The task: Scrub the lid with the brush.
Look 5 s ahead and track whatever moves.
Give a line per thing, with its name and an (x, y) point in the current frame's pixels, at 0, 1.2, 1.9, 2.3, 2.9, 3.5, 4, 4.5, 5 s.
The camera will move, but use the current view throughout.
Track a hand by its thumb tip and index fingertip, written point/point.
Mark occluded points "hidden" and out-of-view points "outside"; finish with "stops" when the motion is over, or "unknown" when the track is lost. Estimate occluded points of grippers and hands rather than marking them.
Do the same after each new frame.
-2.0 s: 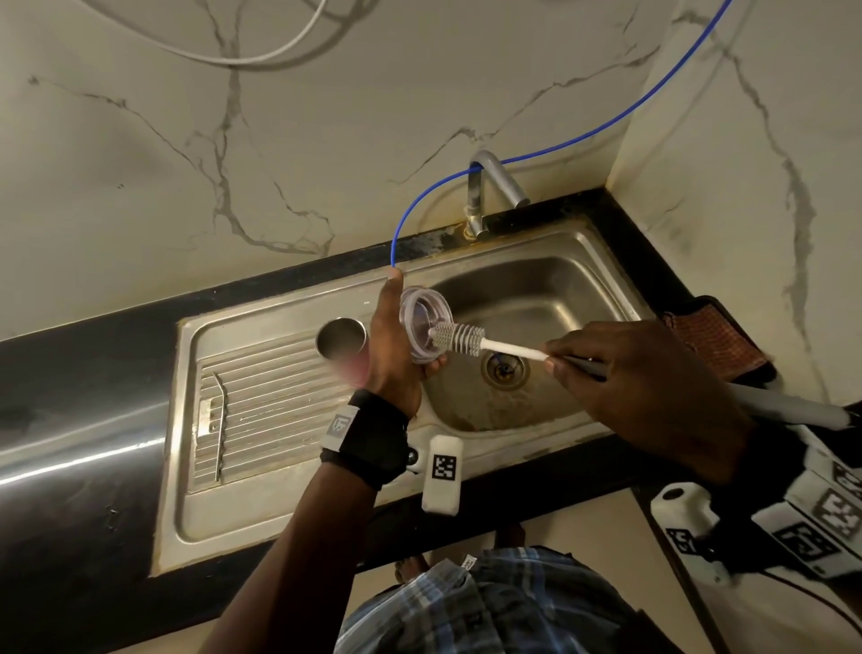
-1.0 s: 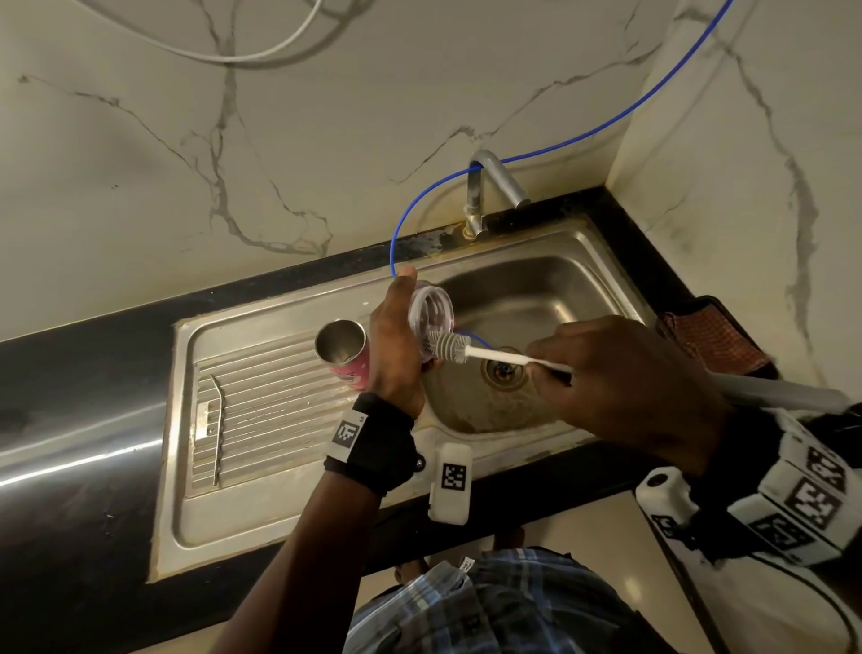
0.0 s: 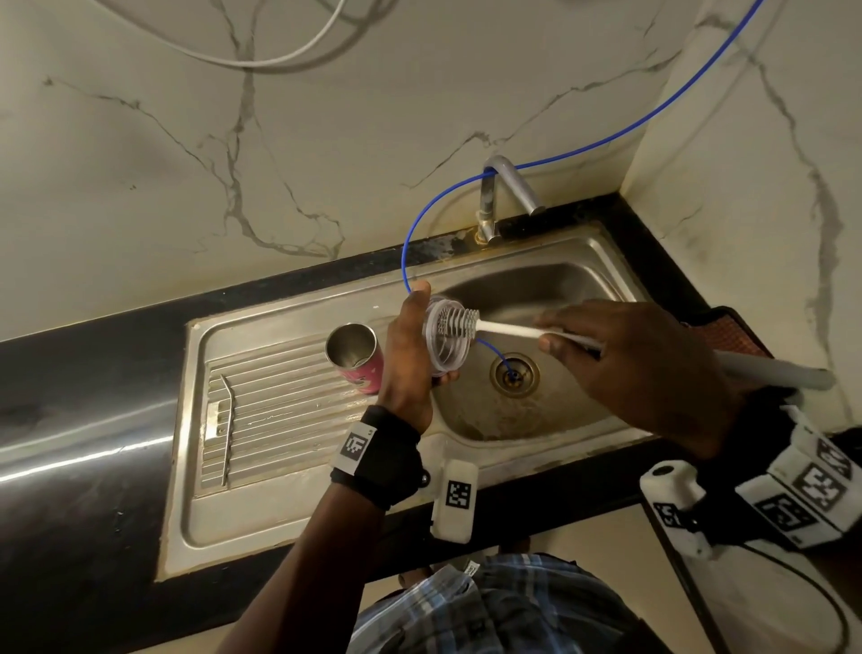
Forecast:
clear plastic lid: (446, 337) (424, 326) (438, 332) (439, 336) (442, 340) (440, 344) (429, 340) (431, 338) (440, 348)
white and grey bottle brush: (528, 332) (527, 344) (512, 349) (510, 333) (517, 329) (502, 369) (511, 382) (505, 375) (509, 335)
left hand: (418, 287)/(460, 312) (395, 280)/(437, 310) (407, 287)/(448, 312) (409, 284)/(449, 310) (412, 286)/(455, 311) (409, 299)/(445, 322) (400, 297)/(434, 317) (400, 291)/(436, 318) (409, 295)/(450, 317)
right hand: (543, 340)/(532, 322) (548, 355)/(531, 334) (537, 359)/(514, 336) (531, 350)/(512, 324) (544, 351)/(528, 316) (523, 383)/(502, 368) (530, 392)/(523, 392) (522, 382)/(511, 379) (526, 348)/(512, 327)

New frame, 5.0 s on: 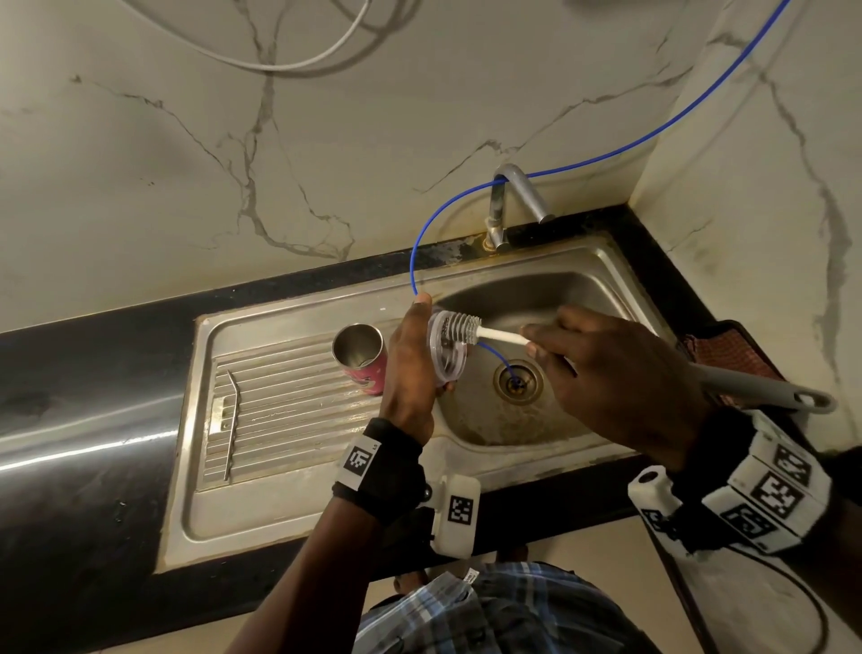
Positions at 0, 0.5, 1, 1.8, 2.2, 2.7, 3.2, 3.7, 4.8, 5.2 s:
clear plastic lid: (447, 349) (449, 349) (443, 342) (445, 323) (438, 311) (435, 308) (428, 299) (428, 289) (442, 290) (399, 260)
white and grey bottle brush: (516, 338) (517, 336) (519, 340) (514, 317) (499, 324) (510, 294) (487, 326) (478, 311) (499, 283) (472, 300)
left hand: (418, 296)/(458, 319) (425, 295)/(462, 323) (418, 289)/(459, 316) (419, 271)/(456, 297) (411, 264)/(451, 285) (408, 257)/(448, 280) (400, 257)/(441, 279) (397, 249)/(439, 271) (412, 247)/(425, 256) (362, 231)/(385, 238)
right hand: (533, 352)/(519, 331) (544, 355)/(528, 327) (547, 361)/(531, 331) (531, 331)/(514, 306) (516, 338)/(497, 320) (532, 307)/(507, 282) (517, 343)/(488, 321) (513, 332)/(484, 298) (517, 299)/(500, 264) (504, 338)/(484, 295)

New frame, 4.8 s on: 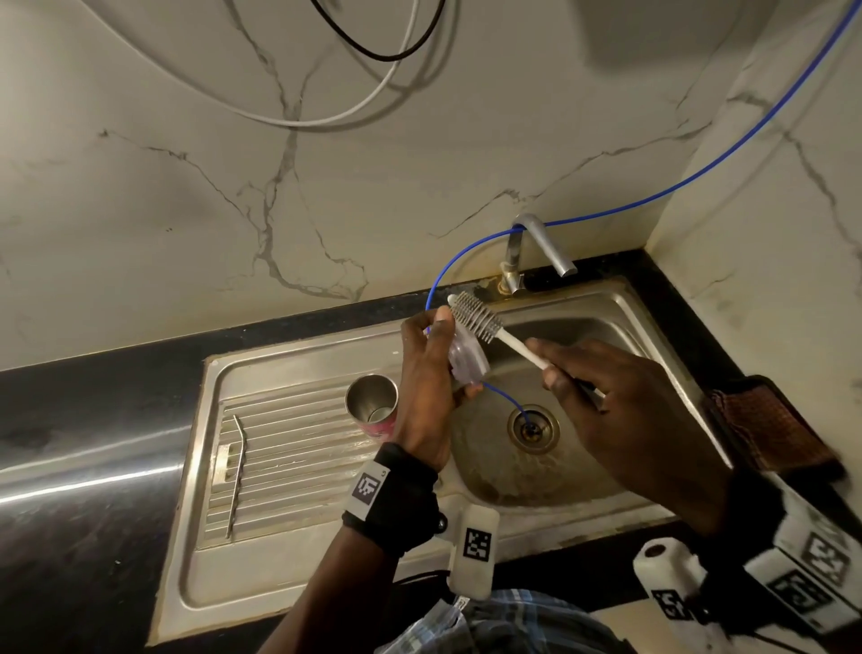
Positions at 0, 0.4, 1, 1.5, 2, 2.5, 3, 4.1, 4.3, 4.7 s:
clear plastic lid: (466, 355) (421, 322) (420, 320) (453, 357) (480, 377) (464, 376) (453, 370) (464, 367) (433, 344) (453, 356)
white and grey bottle brush: (529, 355) (502, 374) (499, 373) (504, 328) (488, 348) (524, 325) (536, 320) (513, 317) (520, 315) (499, 329)
left hand: (437, 312)/(449, 318) (385, 295)/(407, 298) (388, 288)/(412, 296) (410, 307)/(465, 324) (417, 294)/(495, 345) (405, 292)/(493, 335) (396, 291)/(488, 329) (412, 282)/(491, 329) (388, 270)/(458, 317) (433, 300)/(475, 322)
right hand: (550, 373)/(531, 335) (537, 416)/(515, 369) (535, 414)/(511, 367) (543, 349)/(517, 316) (529, 349)/(499, 330) (561, 333)/(537, 308) (575, 328)/(545, 301) (549, 327)/(522, 297) (552, 335)/(525, 301) (525, 353)/(499, 316)

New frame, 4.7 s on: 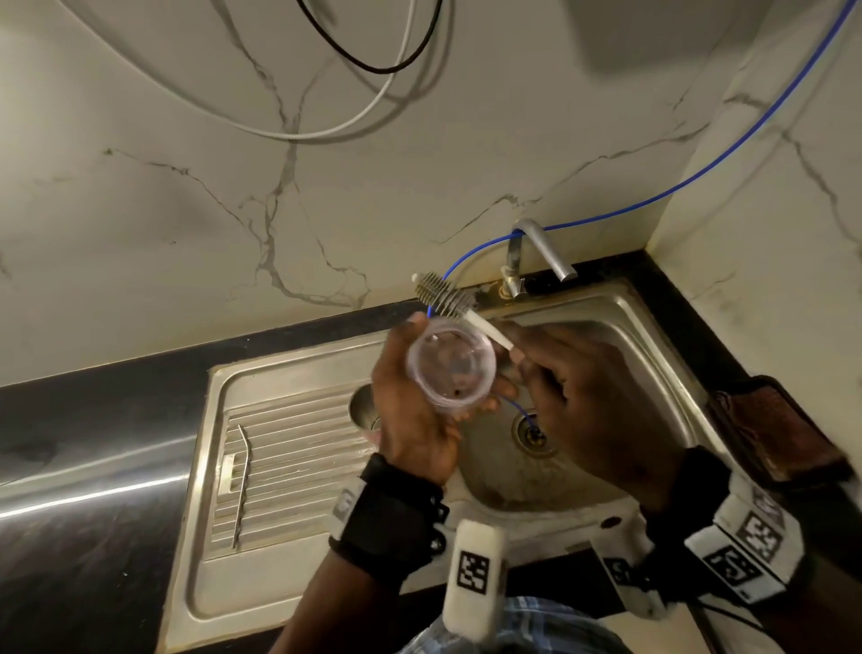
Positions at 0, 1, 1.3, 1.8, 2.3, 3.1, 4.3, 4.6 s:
clear plastic lid: (453, 364) (386, 333) (427, 350) (427, 332) (427, 325) (420, 332) (416, 347) (401, 364)
white and grey bottle brush: (498, 337) (492, 396) (500, 390) (486, 376) (468, 362) (458, 361) (483, 385) (519, 369)
left hand: (432, 310)/(474, 330) (356, 303)/(409, 303) (404, 318)/(452, 324) (384, 307)/(445, 322) (375, 293)/(424, 306) (360, 300)/(406, 309) (390, 312)/(451, 330) (385, 319)/(445, 339)
right hand: (525, 360)/(498, 323) (525, 420)/(497, 376) (539, 404)/(503, 370) (520, 390)/(489, 355) (498, 381)/(471, 345) (482, 379)/(458, 350) (512, 390)/(479, 364) (543, 365)/(516, 347)

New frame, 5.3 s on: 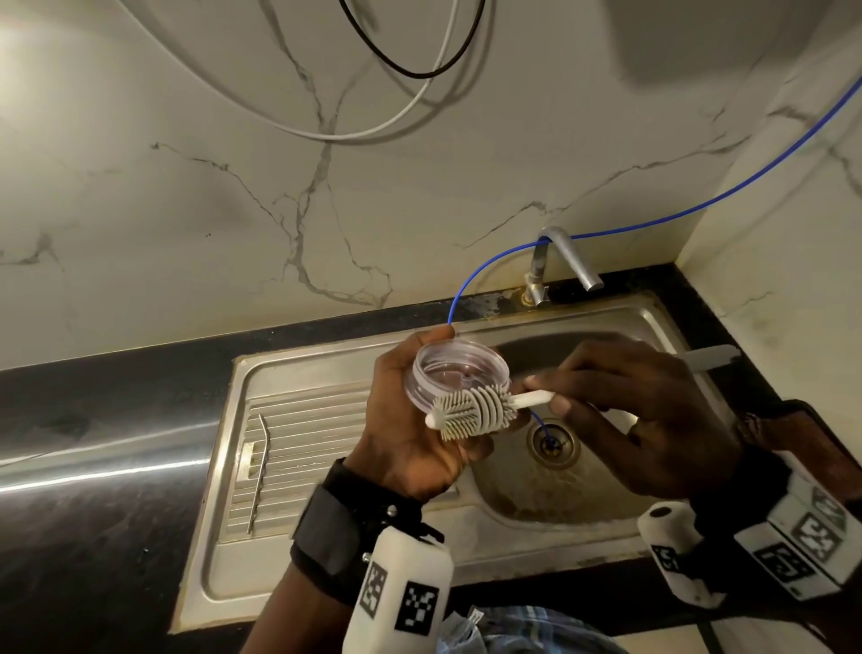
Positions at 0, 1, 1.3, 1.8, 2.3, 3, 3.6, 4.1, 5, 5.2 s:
clear plastic lid: (457, 373) (479, 379) (433, 349) (475, 357) (447, 360) (412, 338) (412, 343) (429, 347) (444, 374) (447, 389)
white and grey bottle brush: (536, 398) (498, 355) (527, 344) (532, 336) (481, 352) (478, 383) (470, 387) (469, 391) (500, 344) (502, 348)
left hand: (449, 334)/(507, 367) (416, 300)/(480, 343) (398, 291)/(445, 313) (448, 319)/(488, 322) (417, 318)/(448, 330) (385, 298)/(410, 312) (376, 319)/(417, 324) (400, 312)/(438, 325) (418, 321)/(437, 331) (421, 323)/(469, 336)
right hand: (558, 391)/(527, 373) (521, 369)/(501, 359) (548, 362)/(531, 368) (550, 358)/(537, 373) (499, 372)/(487, 360) (498, 404)/(483, 400) (491, 403)/(475, 386) (493, 406)/(476, 382) (522, 353)/(507, 346) (521, 351)/(506, 345)

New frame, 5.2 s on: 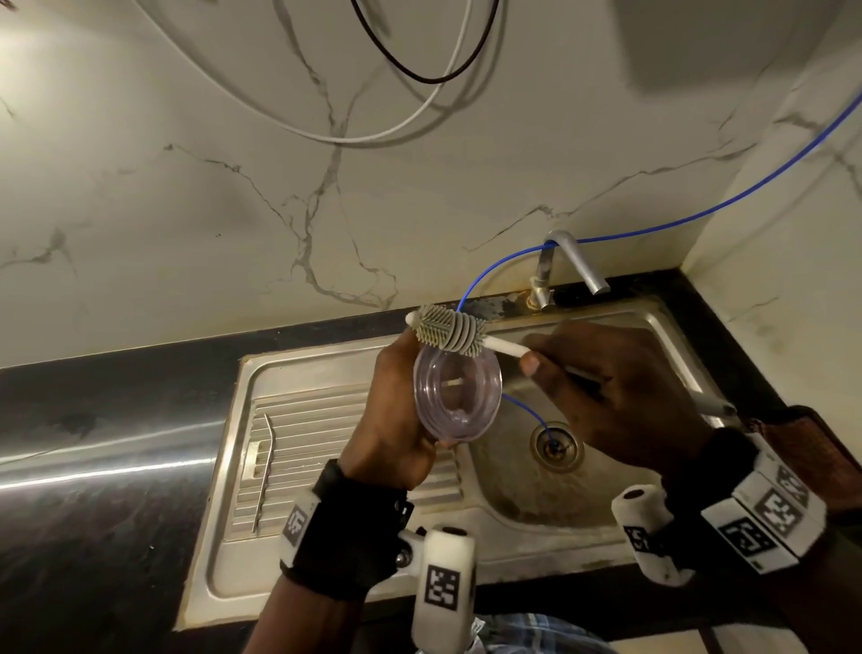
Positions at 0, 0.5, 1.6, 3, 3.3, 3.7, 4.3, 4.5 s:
clear plastic lid: (457, 390) (416, 358) (444, 352) (442, 360) (403, 343) (421, 353) (430, 364) (449, 379)
white and grey bottle brush: (512, 349) (520, 367) (500, 417) (497, 371) (514, 371) (516, 365) (512, 361) (496, 343)
left hand: (432, 324)/(479, 338) (399, 298)/(418, 315) (413, 323)/(447, 331) (400, 310)/(449, 342) (445, 331)/(412, 312) (440, 329)/(421, 315) (435, 322)/(429, 325) (465, 346)/(449, 332)
right hand: (531, 353)/(516, 347) (539, 385)/(519, 393) (528, 417)/(511, 403) (515, 380)/(509, 392) (534, 382)/(518, 384) (536, 378)/(522, 379) (532, 374)/(520, 387) (513, 355)/(520, 391)

